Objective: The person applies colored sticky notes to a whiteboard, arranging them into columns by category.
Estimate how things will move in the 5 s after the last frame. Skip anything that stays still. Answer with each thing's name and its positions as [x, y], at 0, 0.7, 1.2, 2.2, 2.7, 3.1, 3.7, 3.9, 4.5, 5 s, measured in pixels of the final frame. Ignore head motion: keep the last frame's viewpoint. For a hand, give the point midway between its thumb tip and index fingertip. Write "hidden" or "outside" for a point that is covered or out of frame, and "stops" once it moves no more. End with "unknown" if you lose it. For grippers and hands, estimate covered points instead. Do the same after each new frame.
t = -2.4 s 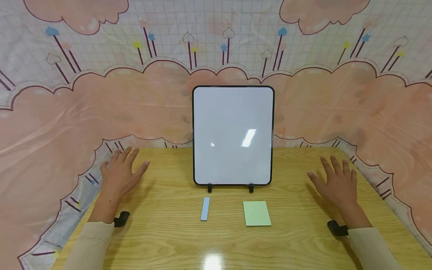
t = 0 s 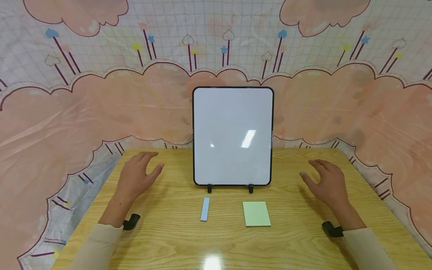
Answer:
left hand: [156, 159] [166, 163] [170, 165] [182, 172] [190, 177] [194, 177] [202, 182] [206, 184] [215, 189] [221, 192]
right hand: [300, 168] [293, 170] [289, 171] [283, 174] [279, 176] [275, 177] [271, 180] [269, 182] [266, 187] [262, 189]

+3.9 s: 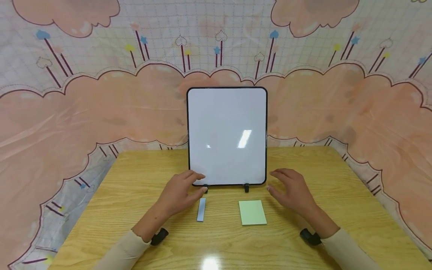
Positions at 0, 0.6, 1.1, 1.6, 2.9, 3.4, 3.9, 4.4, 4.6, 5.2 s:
left hand: [201, 184] [210, 189] [216, 191] [222, 194] [236, 208] [240, 215] [241, 218] [246, 219] [246, 219] [246, 216]
right hand: [264, 181] [260, 185] [257, 188] [253, 193] [247, 206] [246, 213] [247, 217] stops

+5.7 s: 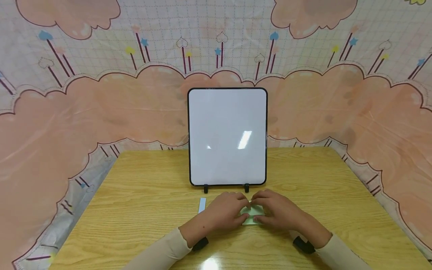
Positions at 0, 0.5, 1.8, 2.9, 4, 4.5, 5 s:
left hand: [245, 211] [244, 210] [251, 218] [250, 233] [247, 229] stops

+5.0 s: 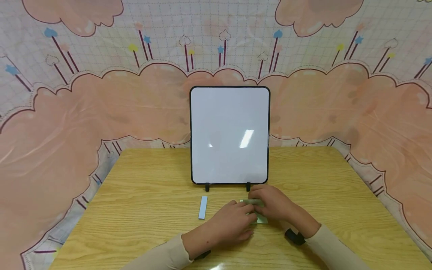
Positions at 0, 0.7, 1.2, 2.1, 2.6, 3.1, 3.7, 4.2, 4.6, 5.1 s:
light green square sticky note: [254, 202] [253, 200] [252, 199] [252, 196] [252, 195] [252, 195] [251, 194] [252, 182] [252, 176] [250, 165]
right hand: [245, 207] [247, 205] [249, 203] [248, 199] [249, 199] [248, 197] [248, 196] [248, 186] [248, 179] [248, 168]

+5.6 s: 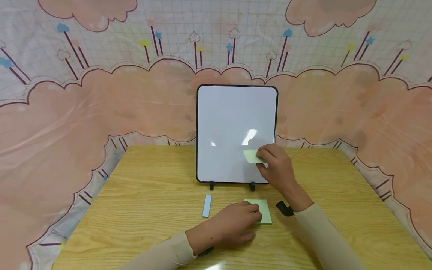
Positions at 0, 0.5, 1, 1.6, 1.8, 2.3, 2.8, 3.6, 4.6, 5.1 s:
light green square sticky note: [256, 157] [257, 149] [257, 141] [256, 131] [256, 128] [254, 123] [254, 117] stops
right hand: [253, 159] [255, 150] [254, 141] [254, 132] [254, 130] [252, 123] [252, 117] [252, 115] stops

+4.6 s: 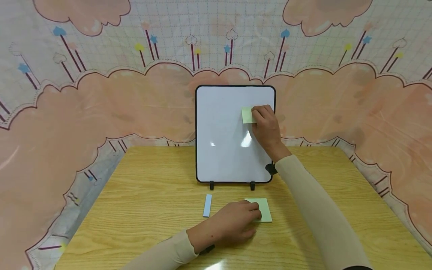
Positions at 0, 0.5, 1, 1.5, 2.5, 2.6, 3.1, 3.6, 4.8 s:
left hand: [252, 225] [253, 224] [253, 225] [255, 227] [252, 225] [252, 224] [253, 217] [250, 201] [249, 153]
right hand: [248, 115] [249, 115] [250, 119] [247, 124] [251, 123] stops

